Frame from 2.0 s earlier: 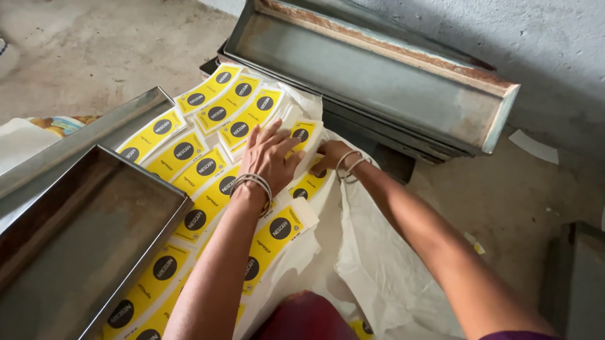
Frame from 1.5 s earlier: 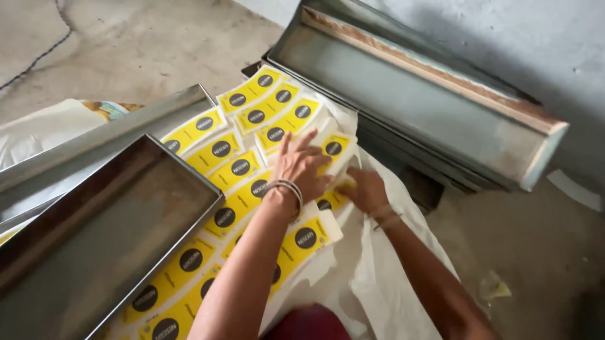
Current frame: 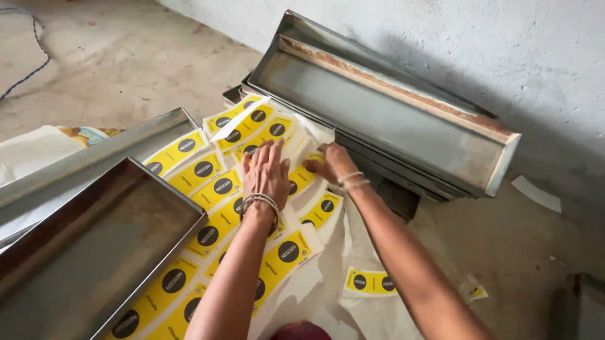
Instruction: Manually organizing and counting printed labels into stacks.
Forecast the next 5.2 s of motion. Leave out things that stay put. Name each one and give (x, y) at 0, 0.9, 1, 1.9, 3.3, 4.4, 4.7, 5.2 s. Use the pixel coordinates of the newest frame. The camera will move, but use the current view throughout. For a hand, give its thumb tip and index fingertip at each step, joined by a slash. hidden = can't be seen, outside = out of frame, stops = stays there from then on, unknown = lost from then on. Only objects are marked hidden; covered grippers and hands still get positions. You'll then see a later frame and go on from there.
small stack of yellow labels: (372, 282) (372, 282) (372, 282) (372, 282) (372, 282) (372, 282) (352, 258) (378, 263)
left hand: (286, 160)/(281, 138) (283, 154)/(287, 131) (284, 157)/(287, 129) (280, 148)/(281, 131) (306, 188)/(290, 133) (299, 167)/(286, 132) (294, 161)/(282, 128) (290, 160)/(278, 129)
right hand: (303, 164)/(318, 152) (304, 167)/(314, 152) (305, 166)/(316, 153) (303, 167)/(304, 165) (338, 147)/(345, 147) (320, 208)/(324, 193) (363, 256)/(368, 252) (385, 255)/(403, 242)

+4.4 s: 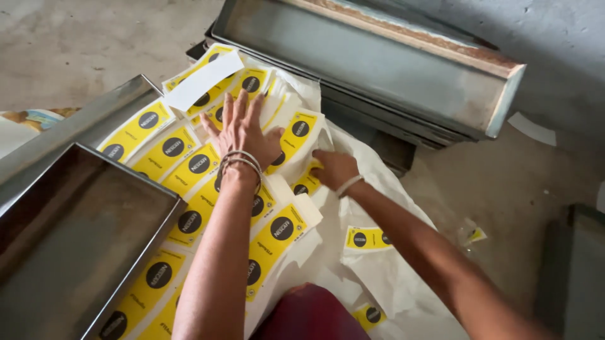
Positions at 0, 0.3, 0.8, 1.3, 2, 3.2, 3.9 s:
small stack of yellow labels: (371, 239) (350, 224) (378, 226) (369, 232) (369, 232) (369, 232) (383, 221)
left hand: (280, 134)/(258, 93) (273, 127)/(253, 88) (268, 127)/(249, 91) (271, 130)/(253, 94) (275, 134)/(251, 99) (278, 135)/(256, 97) (357, 131)/(360, 117)
right hand: (310, 175)/(312, 158) (362, 222)/(367, 216) (383, 215)/(401, 200) (308, 163)/(317, 148) (307, 177)/(308, 159) (310, 181)/(311, 167) (387, 214)/(388, 212)

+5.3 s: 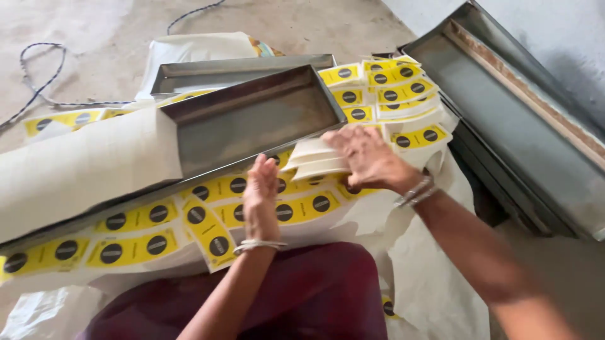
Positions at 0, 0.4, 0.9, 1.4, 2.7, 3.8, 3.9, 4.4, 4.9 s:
thick stack of yellow labels: (321, 159) (323, 165) (333, 143) (328, 169) (337, 157) (303, 163) (309, 159) (316, 162) (305, 173)
left hand: (252, 170)/(265, 155) (288, 162)/(266, 137) (324, 177)/(307, 112) (310, 198)/(301, 136) (324, 191)/(314, 123) (322, 197)/(274, 128) (317, 193)/(276, 128) (317, 192)/(281, 118) (268, 192)/(225, 133)
right hand: (348, 175)/(330, 134) (351, 190)/(330, 136) (351, 162)/(330, 115) (367, 182)/(343, 143) (349, 181)/(357, 129) (320, 182)/(290, 135) (332, 171)/(303, 132) (330, 195)/(328, 146) (328, 194)/(317, 145)

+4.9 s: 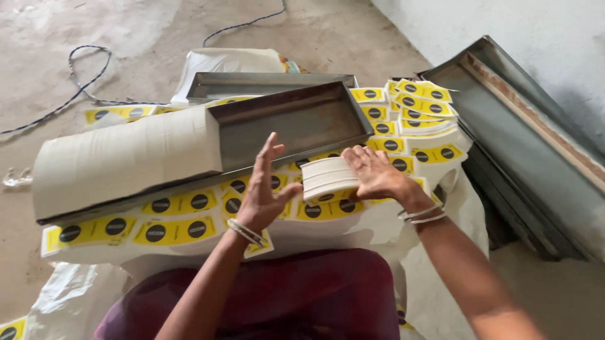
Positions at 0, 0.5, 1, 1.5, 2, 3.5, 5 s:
thick stack of yellow labels: (333, 178) (315, 135) (228, 135) (223, 132) (220, 138) (229, 142) hidden
left hand: (304, 190)/(271, 134) (122, 131)/(123, 114) (198, 95)/(203, 98) (208, 108)/(209, 100) (205, 174)/(210, 141) (230, 141)/(244, 117) (313, 297)/(310, 291)
right hand: (353, 197)/(345, 152) (312, 157)/(326, 121) (216, 120)/(241, 118) (197, 172)/(234, 116) (220, 165)/(244, 118) (243, 119)/(225, 124) outside/(475, 324)

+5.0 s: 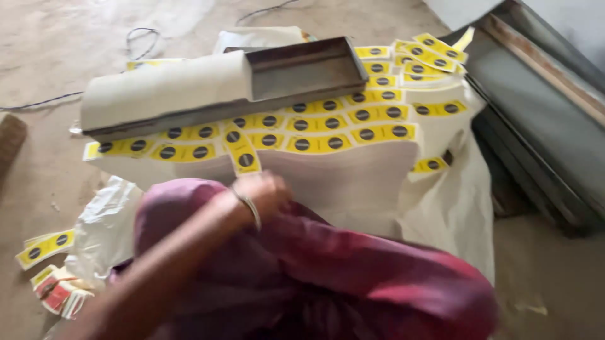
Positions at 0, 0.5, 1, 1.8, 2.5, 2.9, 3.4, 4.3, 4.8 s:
single yellow Nescafe label: (241, 150) (228, 144) (324, 109) (400, 122) (415, 160) hidden hidden hidden hidden
bunch of loose yellow labels: hidden hidden hidden (480, 98) (454, 155) (419, 175) (386, 180) (385, 181) (391, 184)
left hand: (275, 199)/(275, 196) (227, 143)/(234, 131) (323, 91)/(333, 82) (393, 81)/(404, 90) (420, 148)/(423, 155) (398, 167)/(394, 176) (381, 168)/(381, 173) (382, 176)/(376, 175) (384, 180)/(382, 179)

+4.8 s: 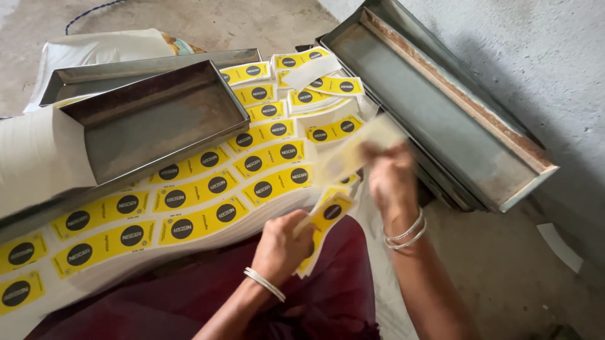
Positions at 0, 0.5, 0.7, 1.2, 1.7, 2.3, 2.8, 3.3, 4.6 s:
bunch of loose yellow labels: (320, 227) (314, 215) (322, 216) (270, 202) (243, 196) (311, 211) (280, 180) (308, 190) (240, 187)
white-backed Nescafe label: (312, 72) (312, 72) (312, 72) (312, 72) (332, 49) (327, 203) hidden hidden hidden
single yellow Nescafe label: (333, 85) (333, 85) (333, 85) (333, 85) (333, 85) (333, 85) (352, 69) hidden hidden
left hand: (311, 226)/(309, 222) (311, 209)/(325, 205) (332, 215)/(337, 207) (272, 205)/(282, 192) (252, 195)/(266, 169) (297, 172)/(347, 185) (275, 157)/(296, 156) (308, 172)/(325, 174) (241, 168)/(249, 163)
right hand: (371, 144)/(374, 130) (347, 225)/(330, 183) (344, 175)/(330, 152) (338, 67)/(360, 59) (352, 52)/(357, 54) (335, 168)/(341, 167) (379, 79)/(382, 80) (307, 152)/(307, 135) (295, 70)/(324, 46)

